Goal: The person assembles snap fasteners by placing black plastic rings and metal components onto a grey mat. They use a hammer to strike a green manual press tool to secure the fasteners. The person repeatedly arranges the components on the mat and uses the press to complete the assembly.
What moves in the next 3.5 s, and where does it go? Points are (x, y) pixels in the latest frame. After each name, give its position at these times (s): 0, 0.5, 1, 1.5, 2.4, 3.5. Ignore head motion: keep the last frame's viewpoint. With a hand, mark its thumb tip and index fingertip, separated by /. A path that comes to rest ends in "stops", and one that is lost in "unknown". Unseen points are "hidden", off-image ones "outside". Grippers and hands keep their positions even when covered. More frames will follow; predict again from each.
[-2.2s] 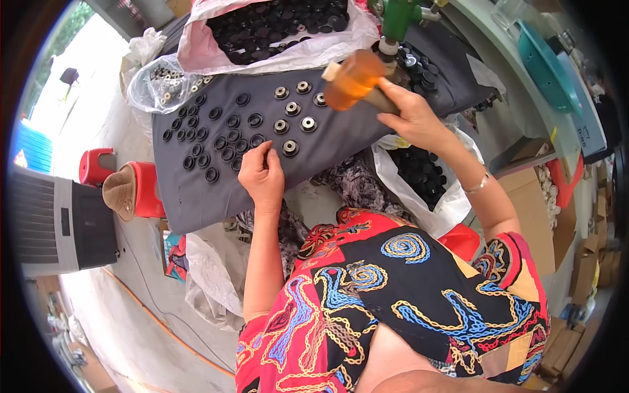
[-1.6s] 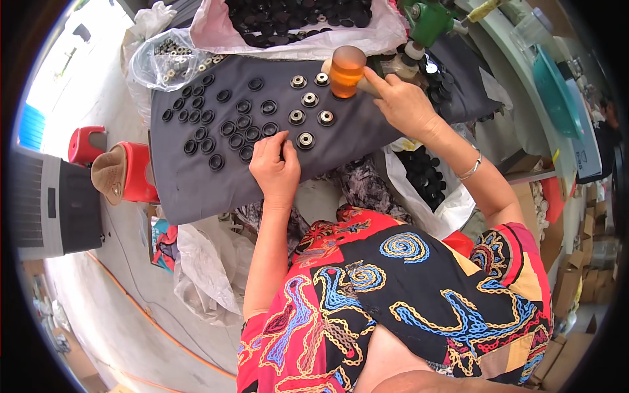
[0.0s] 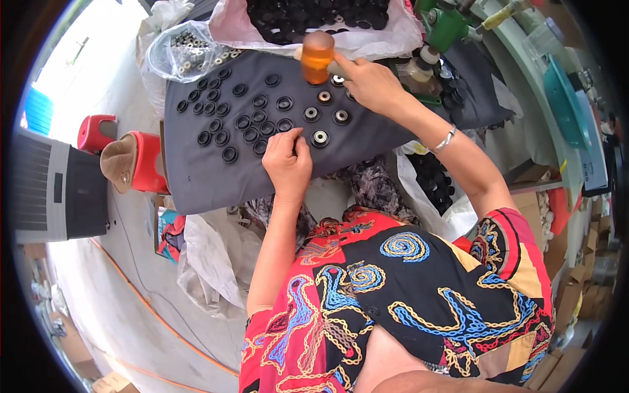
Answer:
orange-headed mallet with wooden handle: (318, 59) (330, 67) (310, 91) (348, 96) (329, 107) (473, 77)
left hand: (298, 139)/(299, 131) (299, 138)/(300, 130) (295, 136)/(297, 130) (294, 138)/(297, 131) (284, 140)/(288, 135) (272, 143)/(274, 138)
right hand: (347, 80)/(336, 51) (361, 101)/(349, 70) (348, 111)/(333, 80) (378, 122)/(367, 89) (368, 138)/(350, 107) (471, 89)/(474, 89)

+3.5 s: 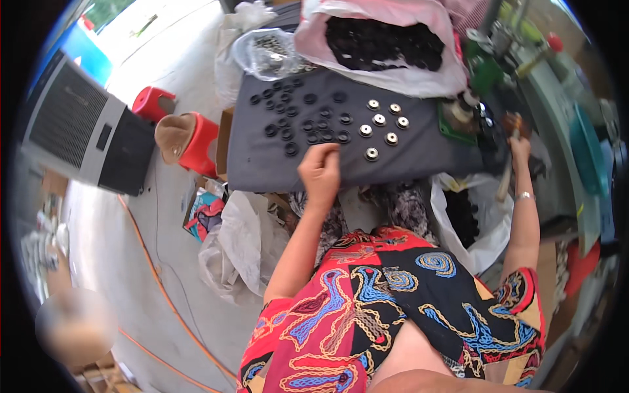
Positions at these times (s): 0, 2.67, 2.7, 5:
press lever with red grip: (534, 59) (522, 69) (524, 69) hidden
black cap with metal insert: (366, 130) (453, 117) (458, 116) hidden
left hand: (333, 149)/(335, 145) (447, 129)/(445, 101) (453, 126)/(449, 96) (359, 143)/(360, 127)
right hand: (512, 140)/(515, 141) (554, 28)/(546, 18) (554, 28)/(546, 18) unknown

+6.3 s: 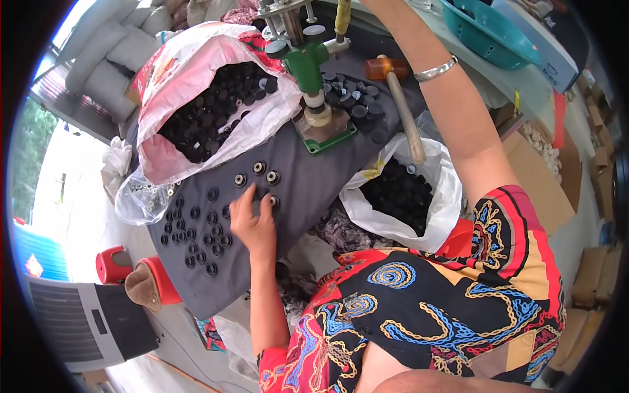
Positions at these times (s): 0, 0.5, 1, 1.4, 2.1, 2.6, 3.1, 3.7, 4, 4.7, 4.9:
press lever with red grip: (343, 15) (343, 15) (359, 37) (370, 72) (344, 16) (345, 35) (348, 15) (354, 14) (334, 16) (345, 24) (345, 29)
black cap with metal insert: (273, 201) (273, 201) (273, 201) (273, 201) (273, 201) (273, 201) hidden hidden hidden (316, 110) (316, 111)
left hand: (267, 196)/(255, 184) (320, 119)/(300, 100) (321, 113)/(298, 96) (279, 168)/(275, 154) (236, 212)/(229, 202) (259, 213)/(252, 202) (269, 209)/(266, 196) (271, 209)/(270, 196) (270, 213)/(268, 200) (320, 119)/(298, 94) (322, 115)/(296, 93)
right hand: outside outside (395, 14)/(379, 8) (410, 89)/(401, 86) outside outside outside outside outside outside outside

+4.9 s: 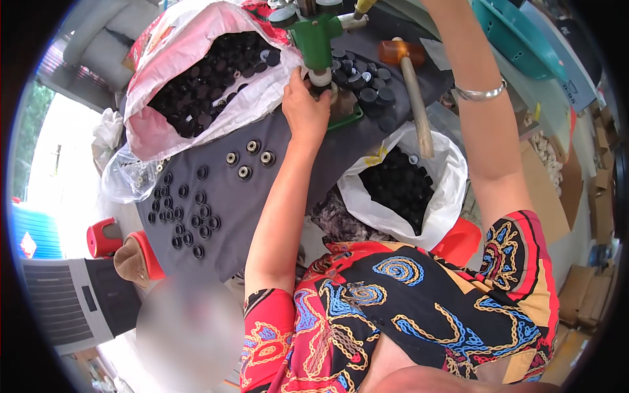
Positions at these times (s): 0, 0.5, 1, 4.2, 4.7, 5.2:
press lever with red grip: (365, 5) (382, 53) (367, 58) hidden hidden hidden
black cap with metal insert: (245, 172) (245, 172) (245, 172) hidden hidden (320, 91)
left hand: (326, 95)/(299, 69) (330, 110)/(324, 87) (536, 234)/(577, 222) (253, 173)/(244, 159) (279, 143)/(257, 120) (330, 94)/(298, 67)
right hand: outside (407, 114)/(395, 110) (382, 108)/(376, 104) unknown

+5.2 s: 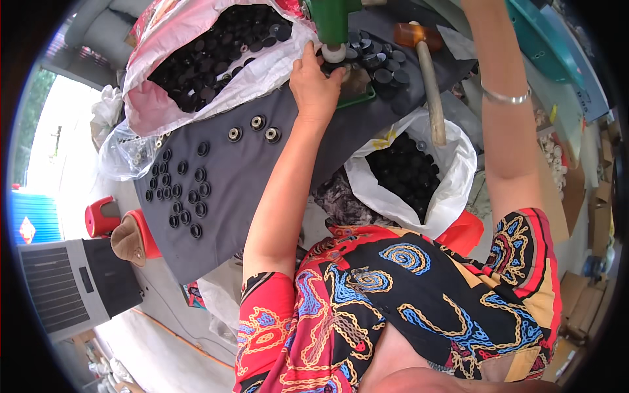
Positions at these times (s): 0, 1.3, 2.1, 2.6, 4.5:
press lever with red grip: hidden outside outside outside (403, 40)
black cap with metal insert: (235, 134) (235, 134) hidden hidden (320, 73)
black plastic ring: (203, 148) (225, 158) hidden hidden hidden
left hand: (340, 72)/(309, 43) (230, 153)/(220, 146) (231, 145)/(225, 134) (231, 148)/(224, 136) (326, 83)/(302, 57)

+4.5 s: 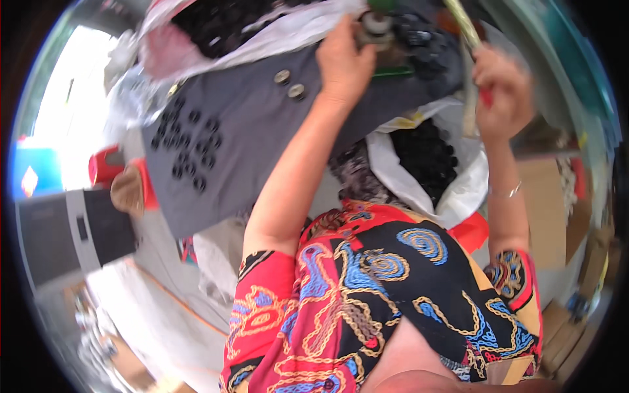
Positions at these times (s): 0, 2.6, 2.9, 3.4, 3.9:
press lever with red grip: (464, 25) outside outside outside (455, 13)
black cap with metal insert: (297, 91) hidden (354, 52) (375, 35) hidden
left hand: (367, 48)/(348, 17) (311, 99)/(310, 79) (360, 63)/(340, 29) (380, 40)/(356, 9) (289, 89)/(291, 70)

